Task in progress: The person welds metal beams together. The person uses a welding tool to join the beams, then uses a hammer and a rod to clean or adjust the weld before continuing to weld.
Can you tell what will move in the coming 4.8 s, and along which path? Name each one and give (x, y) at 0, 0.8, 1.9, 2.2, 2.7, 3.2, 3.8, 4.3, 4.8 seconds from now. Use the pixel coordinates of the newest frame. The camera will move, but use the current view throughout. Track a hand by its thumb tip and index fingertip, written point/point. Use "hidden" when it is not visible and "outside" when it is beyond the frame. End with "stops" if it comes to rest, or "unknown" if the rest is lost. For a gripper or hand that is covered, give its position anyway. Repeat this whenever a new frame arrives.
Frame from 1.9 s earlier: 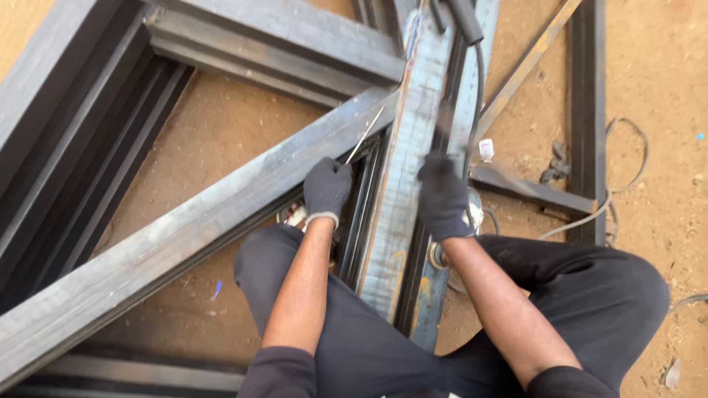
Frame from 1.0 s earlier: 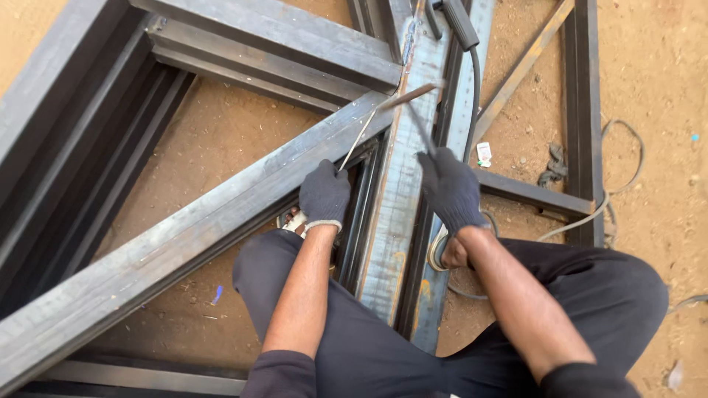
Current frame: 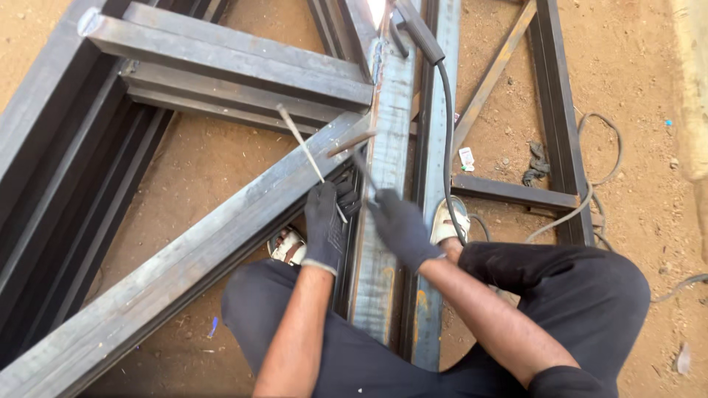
black electrode holder with cable: (415, 27) (427, 19) (368, 123) (343, 174) (408, 199) (373, 196) (332, 193) (303, 149) (350, 130)
T-shaped metal chipping hammer: (360, 163) (320, 163) (303, 172) (274, 174) (341, 177) (344, 240) (354, 204) (363, 174) (474, 139)
thin loose welding rod: (309, 157) (293, 124) (261, 128) (224, 142) (322, 141) (319, 204) (328, 222) (353, 209) (371, 199)
left hand: (327, 184)/(337, 185) (309, 155)/(320, 164) (296, 168)/(306, 174) (281, 180)/(288, 183) (349, 190)/(347, 191) (348, 247)/(350, 245) (408, 263)/(407, 260) (397, 216)/(388, 216) (353, 227)/(344, 224)
right hand: (367, 203)/(378, 205) (428, 54)/(446, 67) (381, 157)/(395, 146) (366, 197)/(378, 182) (400, 207)/(426, 209) unknown

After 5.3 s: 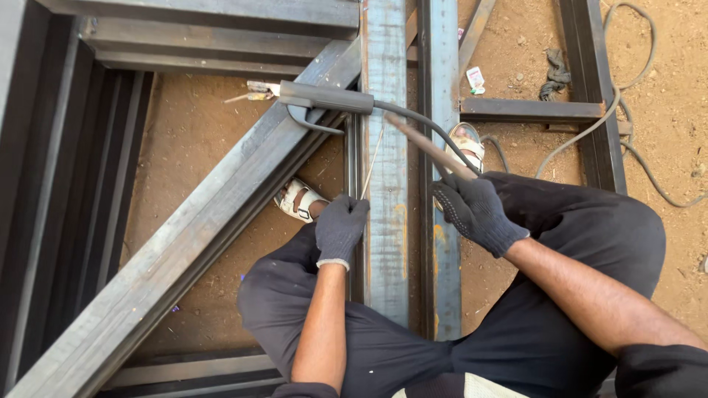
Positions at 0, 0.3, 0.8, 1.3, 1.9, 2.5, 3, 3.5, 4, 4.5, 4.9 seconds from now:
T-shaped metal chipping hammer: (440, 166) (424, 136) (437, 137) (459, 103) (423, 144) (454, 142) (423, 147) (425, 147) (458, 160) (417, 157) (429, 142)
thin loose welding rod: (372, 166) (366, 169) (365, 175) (359, 180) (366, 176) (364, 188) (363, 177) (366, 169) (366, 165) (360, 170) (365, 170)
left hand: (365, 202)/(357, 209) (365, 201)/(357, 208) (361, 204)/(353, 210) (361, 209)/(351, 217) (362, 210)/(352, 217) (360, 212)/(348, 218) (355, 206)/(350, 218) (356, 196)/(356, 211) (360, 197)/(365, 205) (351, 198)/(359, 208) (349, 196)/(354, 206)
right hand: (436, 189)/(437, 194) (435, 167)/(443, 178) (435, 164)/(445, 169) (452, 151)/(452, 156) (437, 169)/(445, 169) (441, 164)/(448, 170) (429, 178)/(451, 185) (442, 178)/(444, 189) (442, 181)/(443, 181) (432, 178)/(445, 185) (443, 174)/(454, 177)

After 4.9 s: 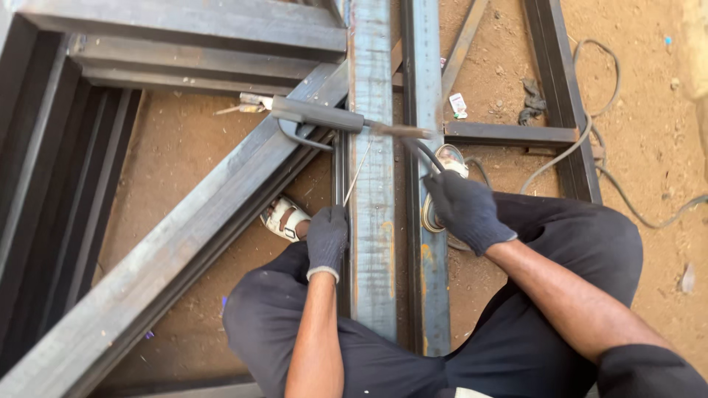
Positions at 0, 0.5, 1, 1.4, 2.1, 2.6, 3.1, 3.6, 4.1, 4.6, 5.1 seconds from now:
black electrode holder with cable: (306, 113) (306, 113) (306, 113) (306, 113) (306, 113) (306, 113) (306, 113) (306, 113) (306, 113) (306, 113) (292, 104)
T-shaped metal chipping hammer: (418, 153) (420, 151) (411, 139) (427, 145) (434, 127) (409, 142) (396, 143) (328, 165) (277, 178) (283, 181) (290, 171)
thin loose welding rod: (355, 177) (346, 184) (346, 181) (349, 172) (352, 168) (347, 176) (347, 169) (229, 152) (217, 157) (223, 155) (229, 149)
left hand: (339, 201)/(343, 212) (334, 205)/(338, 212) (333, 203)/(332, 209) (333, 198)/(331, 209) (331, 198)/(329, 207) (332, 206)/(326, 213) (334, 201)/(327, 209) (263, 199)/(267, 205) stops
right hand: (431, 183)/(440, 186) (421, 180)/(430, 184) (423, 171)/(431, 177) (421, 169)/(433, 178) (432, 156)/(443, 170) (419, 172)/(432, 179) (414, 171)/(428, 177) (352, 200)/(362, 211) (299, 204)/(316, 202) (307, 200)/(322, 188) (319, 129)/(328, 94)

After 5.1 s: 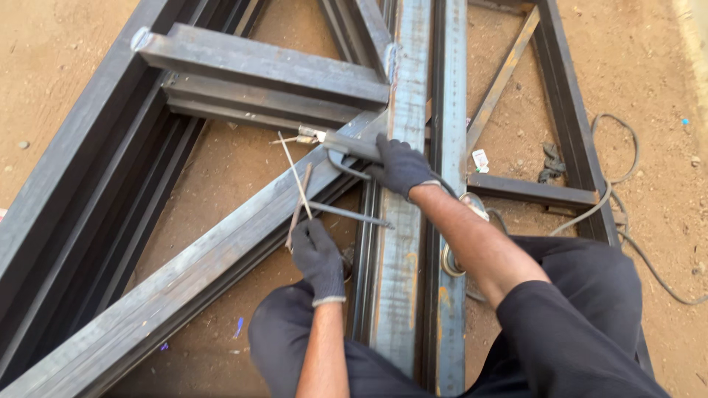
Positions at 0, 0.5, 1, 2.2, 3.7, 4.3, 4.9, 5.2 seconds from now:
black electrode holder with cable: (352, 146) (562, 83) (533, 112) (526, 118) (494, 77) (490, 107) (491, 110) (488, 112)
thin loose welding rod: (295, 177) (362, 164) (408, 130) (406, 110) (407, 112) (397, 119) (401, 121) (404, 119)
left hand: (314, 223)/(316, 227) (368, 205)/(367, 207) (403, 157)/(397, 168) (405, 142)/(403, 155) (408, 143)/(406, 156) (405, 149)/(404, 158) stops
right hand: (371, 169)/(382, 141) (533, 120)/(546, 109) (531, 159)/(553, 134) (528, 167)/(551, 143) (506, 116)/(524, 86) (504, 143)/(519, 114) stops

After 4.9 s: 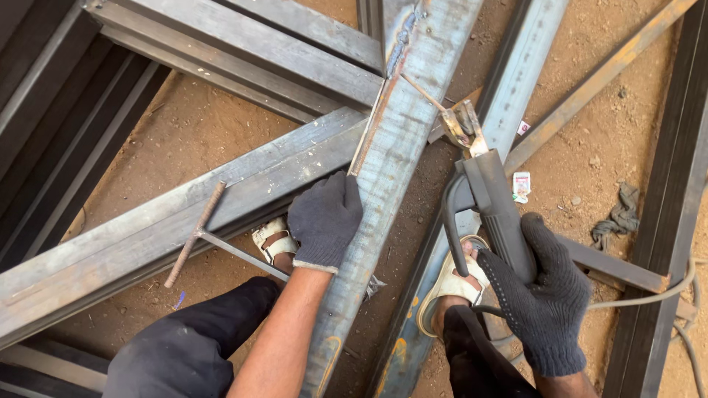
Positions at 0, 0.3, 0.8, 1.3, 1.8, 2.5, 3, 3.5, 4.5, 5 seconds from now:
black electrode holder with cable: (492, 197) (487, 197) (482, 196) (478, 193) (477, 199) (480, 191) (481, 190) (480, 191) (477, 193) (484, 192)
thin loose welding rod: (366, 128) (371, 127) (371, 129) (370, 130) (370, 139) (372, 136) (365, 151) (375, 136) (373, 143) (378, 137)
right hand: (485, 258)/(529, 224) (483, 257)/(525, 223) (477, 256)/(518, 220) (472, 255)/(513, 217) (473, 259)/(512, 220) (475, 255)/(512, 218) (478, 252)/(515, 219) stops

